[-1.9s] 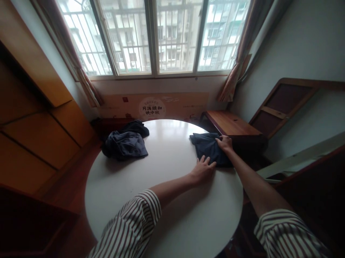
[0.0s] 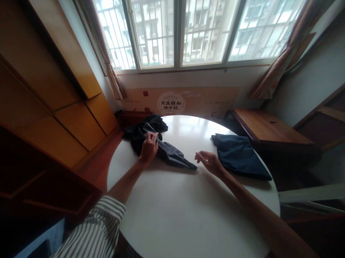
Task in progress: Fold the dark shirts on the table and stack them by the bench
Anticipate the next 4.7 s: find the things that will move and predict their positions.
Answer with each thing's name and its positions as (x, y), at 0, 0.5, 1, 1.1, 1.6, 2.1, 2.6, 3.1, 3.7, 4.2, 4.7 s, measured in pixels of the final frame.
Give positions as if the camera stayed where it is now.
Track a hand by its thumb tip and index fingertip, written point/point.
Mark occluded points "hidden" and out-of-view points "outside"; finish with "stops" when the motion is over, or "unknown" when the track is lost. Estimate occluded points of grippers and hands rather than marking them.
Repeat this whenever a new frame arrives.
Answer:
gray polo shirt with white trim: (164, 150) (181, 159) (188, 176) (187, 176) (188, 172) (175, 166) (187, 135) (179, 183) (175, 188) (190, 169) (190, 178)
left hand: (157, 142)/(158, 135) (178, 154)/(179, 151) (179, 163)/(183, 163) (178, 156)/(176, 152) (167, 142)/(166, 142) (152, 149)/(150, 143) (138, 145)/(144, 141) (119, 160)/(124, 152) (124, 171)/(115, 175) (142, 123)/(138, 123) (165, 145)/(156, 143)
right hand: (196, 154)/(195, 159) (198, 161)/(192, 156) (200, 154)/(196, 149) (196, 157)/(194, 148) (204, 155)/(202, 143) unknown

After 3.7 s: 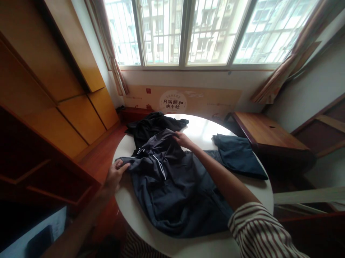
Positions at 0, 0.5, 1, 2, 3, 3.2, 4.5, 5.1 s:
gray polo shirt with white trim: (175, 183) (192, 166) (190, 174) (195, 158) (194, 168) (195, 168) (182, 168) (179, 172)
left hand: (129, 163)/(120, 166) (148, 118)/(144, 119) (168, 142)/(159, 139) (179, 143)/(181, 142) (153, 161)/(155, 165) (166, 176)/(171, 169) (159, 120)/(161, 117) (174, 128)/(173, 124)
right hand: (170, 137)/(171, 135) (242, 158)/(244, 159) (202, 155)/(205, 155) (212, 153)/(207, 155) (200, 216)/(199, 223) (202, 217)/(198, 218) (165, 198)/(158, 176) (166, 225)/(153, 198)

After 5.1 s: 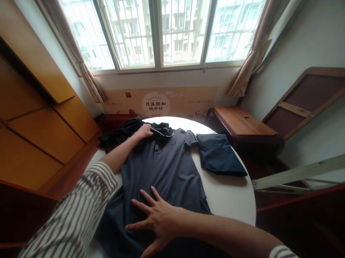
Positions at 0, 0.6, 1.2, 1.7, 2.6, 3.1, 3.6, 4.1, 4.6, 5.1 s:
gray polo shirt with white trim: (162, 183) (167, 201) (163, 205) (165, 181) (165, 180) (164, 183) (162, 193) (170, 187) (168, 187) (168, 184)
left hand: (154, 133)/(152, 129) (138, 166)/(149, 169) (115, 162)/(123, 160) (156, 130)/(153, 122) (95, 236)/(111, 227) (84, 232)/(89, 240) (138, 174)/(143, 180) (177, 162)/(177, 152) unknown
right hand: outside/(126, 229) (176, 166)/(170, 151) (195, 149)/(191, 149) unknown

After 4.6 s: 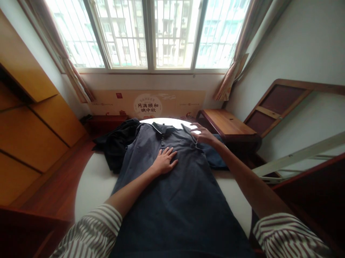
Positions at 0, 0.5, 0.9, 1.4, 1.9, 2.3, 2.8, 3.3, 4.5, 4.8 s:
gray polo shirt with white trim: (172, 186) (170, 183) (170, 182) (165, 182) (165, 180) (166, 178) (164, 179) (163, 182) (168, 177) (167, 181)
right hand: (193, 133)/(191, 128) (186, 132)/(188, 132) (182, 129)/(184, 125) (159, 157)/(158, 148) (144, 203)/(137, 188) (144, 204)/(136, 189) (144, 203)/(136, 188) (143, 204)/(135, 189) (184, 125)/(186, 121) (183, 137)/(184, 135)

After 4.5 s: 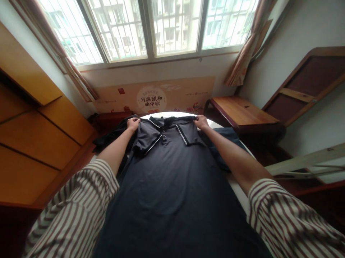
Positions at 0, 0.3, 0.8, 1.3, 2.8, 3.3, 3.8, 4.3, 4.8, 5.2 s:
gray polo shirt with white trim: (172, 179) (171, 184) (172, 190) (173, 192) (168, 192) (169, 157) (171, 155) (168, 155) (168, 153) (168, 156)
left hand: (140, 120)/(140, 119) (140, 126)/(138, 122) (126, 167)/(125, 163) (122, 233)/(127, 219) (24, 249)/(44, 238) (123, 125)/(122, 125) (135, 125)/(135, 121) (126, 183)/(138, 177) (123, 176)/(131, 170) (120, 177)/(129, 175)
right hand: (189, 119)/(191, 115) (187, 135)/(188, 131) (244, 224)/(244, 198) outside/(248, 230) unknown

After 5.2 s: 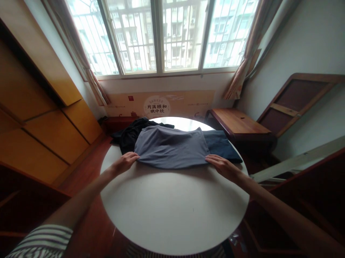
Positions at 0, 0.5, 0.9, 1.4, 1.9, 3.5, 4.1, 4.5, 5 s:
gray polo shirt with white trim: (171, 148) (167, 187) (172, 172) (172, 173) (173, 175) (193, 165) (194, 165) (197, 167) (195, 168)
left hand: (134, 160)/(141, 160) (108, 133)/(110, 127) (141, 143)/(140, 140) (151, 173)/(156, 165) (142, 144)/(137, 146) (219, 168)/(207, 151) (191, 192)/(194, 183) (193, 178)/(194, 178) (175, 144)/(174, 144)
right hand: (214, 163)/(203, 162) (246, 142)/(240, 134) (203, 141)/(199, 136) (183, 213)/(175, 196) (197, 144)/(200, 145) (193, 146)/(194, 145) (195, 139)/(195, 137) (196, 146)/(197, 142) (218, 179)/(222, 185)

